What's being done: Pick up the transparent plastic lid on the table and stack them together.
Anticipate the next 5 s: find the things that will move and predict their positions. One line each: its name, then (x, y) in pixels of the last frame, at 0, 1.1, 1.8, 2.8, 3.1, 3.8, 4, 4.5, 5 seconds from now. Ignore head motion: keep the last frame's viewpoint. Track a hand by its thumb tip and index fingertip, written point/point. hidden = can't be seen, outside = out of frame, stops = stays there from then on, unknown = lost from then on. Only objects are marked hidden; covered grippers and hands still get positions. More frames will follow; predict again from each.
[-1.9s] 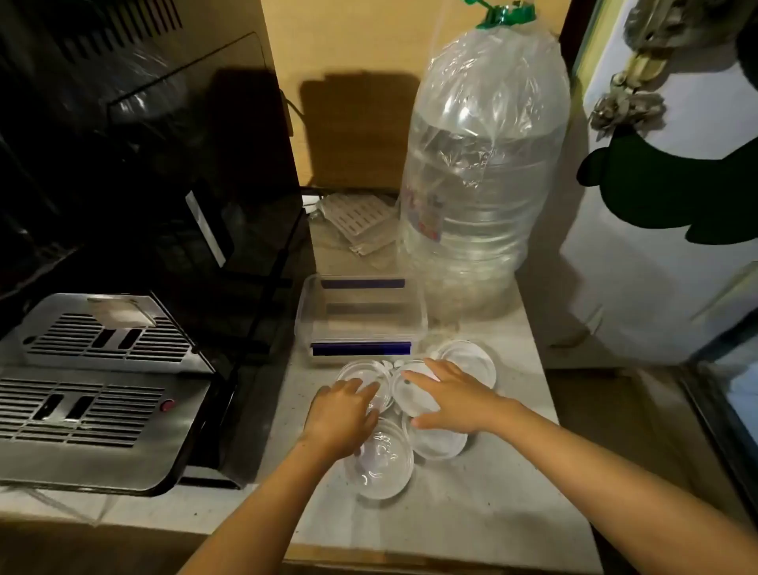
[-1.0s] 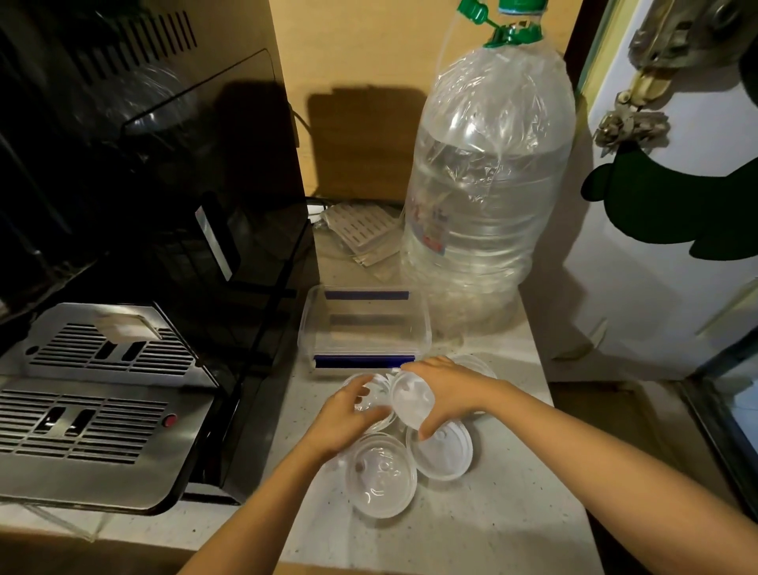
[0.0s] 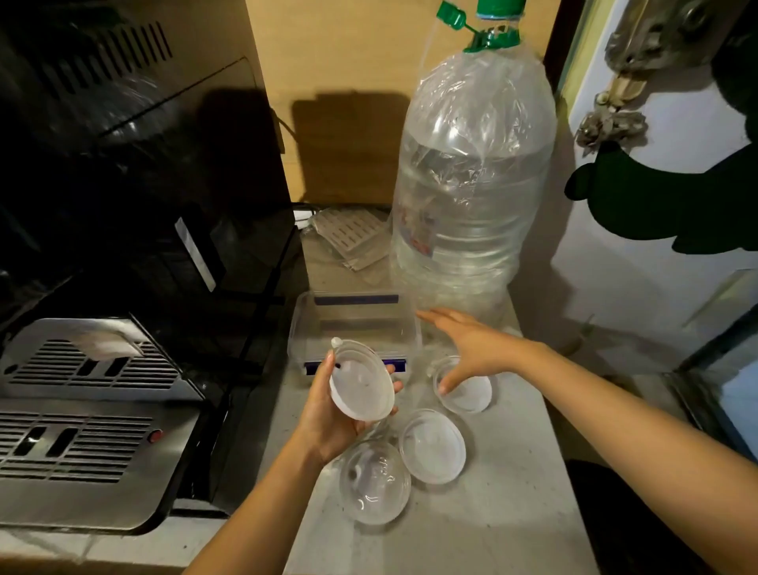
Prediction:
transparent round plastic lid: (361, 382) (395, 370) (408, 355) (376, 398) (368, 404) (366, 385) (362, 383) (342, 395) (317, 411)
transparent round plastic lid: (463, 385) (468, 332) (420, 337) (385, 395) (375, 406) (362, 393) (354, 392) (324, 408) (307, 428)
transparent round plastic lid: (432, 446) (432, 446) (432, 446) (425, 450) (423, 450) (397, 369) (376, 372) (351, 387) (324, 405)
left hand: (342, 347)/(387, 356) (381, 346)/(416, 353) (398, 334)/(436, 332) (373, 377)/(396, 377) (364, 383)/(385, 377) (359, 371)/(390, 355) (351, 371)/(385, 354) (334, 385)/(368, 361) (310, 413)/(346, 384)
right hand: (433, 391)/(411, 305) (454, 373)/(444, 302) (403, 393)/(393, 307) (432, 492)/(406, 398) (428, 485)/(409, 399) (381, 410)/(380, 320) (362, 409)/(360, 322) (336, 433)/(328, 342) (338, 425)/(335, 339)

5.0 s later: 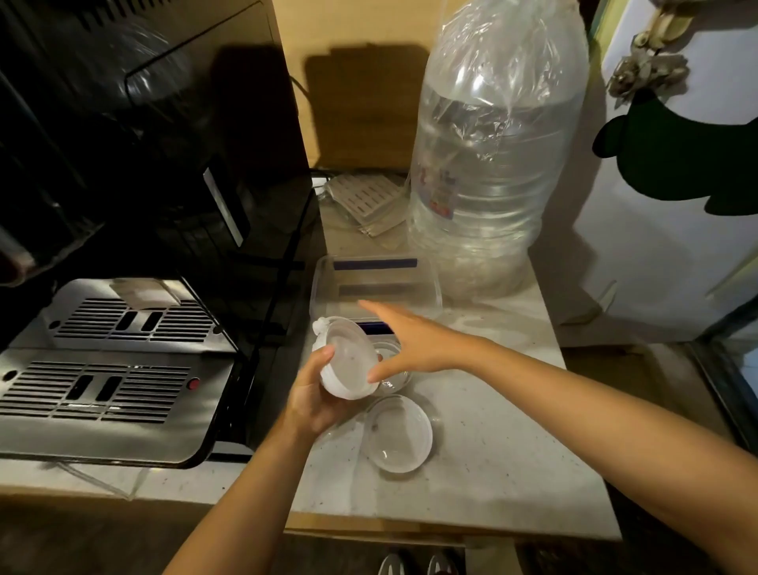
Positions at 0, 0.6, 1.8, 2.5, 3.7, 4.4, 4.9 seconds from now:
transparent round plastic lid: (346, 360) (321, 389) (376, 350) (379, 351) (327, 412) (335, 397) (372, 364)
transparent round plastic lid: (348, 358) (323, 388) (379, 349) (382, 349) (330, 411) (339, 396) (376, 363)
transparent round plastic lid: (352, 356) (325, 386) (385, 347) (390, 346) (330, 413) (340, 401) (381, 368)
transparent round plastic lid: (386, 369) (372, 367) (394, 344) (392, 346) (335, 409) (346, 396) (384, 363)
transparent round plastic lid: (397, 434) (397, 434) (397, 434) (397, 434) (391, 440) (402, 387) (396, 349)
left hand: (341, 360)/(371, 339) (318, 382)/(337, 363) (367, 317)/(399, 311) (383, 333)/(410, 319) (327, 411)/(348, 384) (335, 402)/(355, 368) (376, 364)/(403, 336)
right hand: (364, 378)/(358, 297) (356, 392)/(378, 343) (406, 379)/(372, 295) (400, 369)/(364, 302) (397, 475)/(361, 392) (398, 429)/(385, 345) (381, 389)/(381, 298)

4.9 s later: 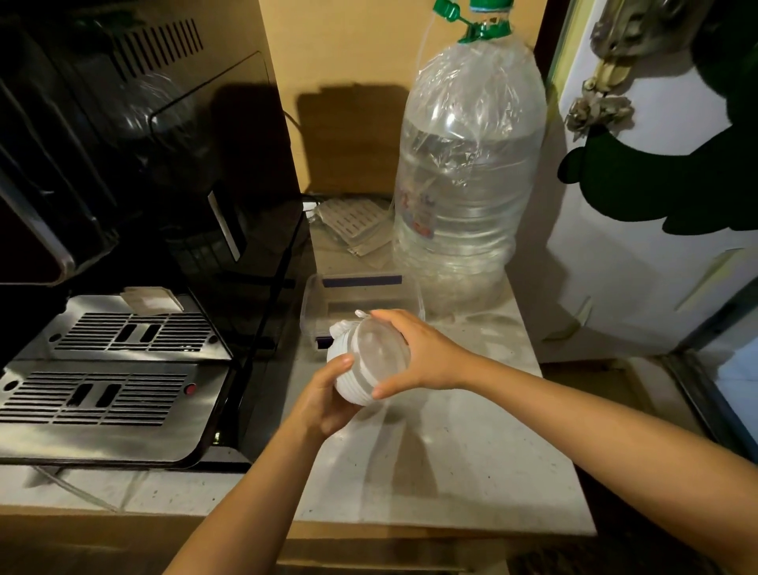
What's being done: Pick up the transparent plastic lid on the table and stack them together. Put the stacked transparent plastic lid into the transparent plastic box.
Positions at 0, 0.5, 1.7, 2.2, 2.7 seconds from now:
transparent round plastic lid: (358, 366) (361, 352) (361, 258) (378, 260) (367, 294)
transparent round plastic lid: (361, 365) (365, 351) (363, 260) (378, 260) (367, 294)
transparent round plastic lid: (365, 364) (368, 350) (365, 262) (378, 259) (367, 294)
transparent round plastic lid: (368, 363) (372, 348) (368, 264) (378, 258) (367, 294)
transparent round plastic lid: (380, 354) (378, 344) (371, 259) (379, 246) (368, 284)
left hand: (361, 364)/(386, 342) (368, 343)/(389, 322) (387, 259)/(349, 239) (363, 257)/(357, 249) (355, 289)/(350, 286)
right hand: (367, 391)/(367, 308) (366, 386)/(359, 301) (362, 297)/(365, 234) (387, 260)/(378, 238) (378, 294)/(378, 294)

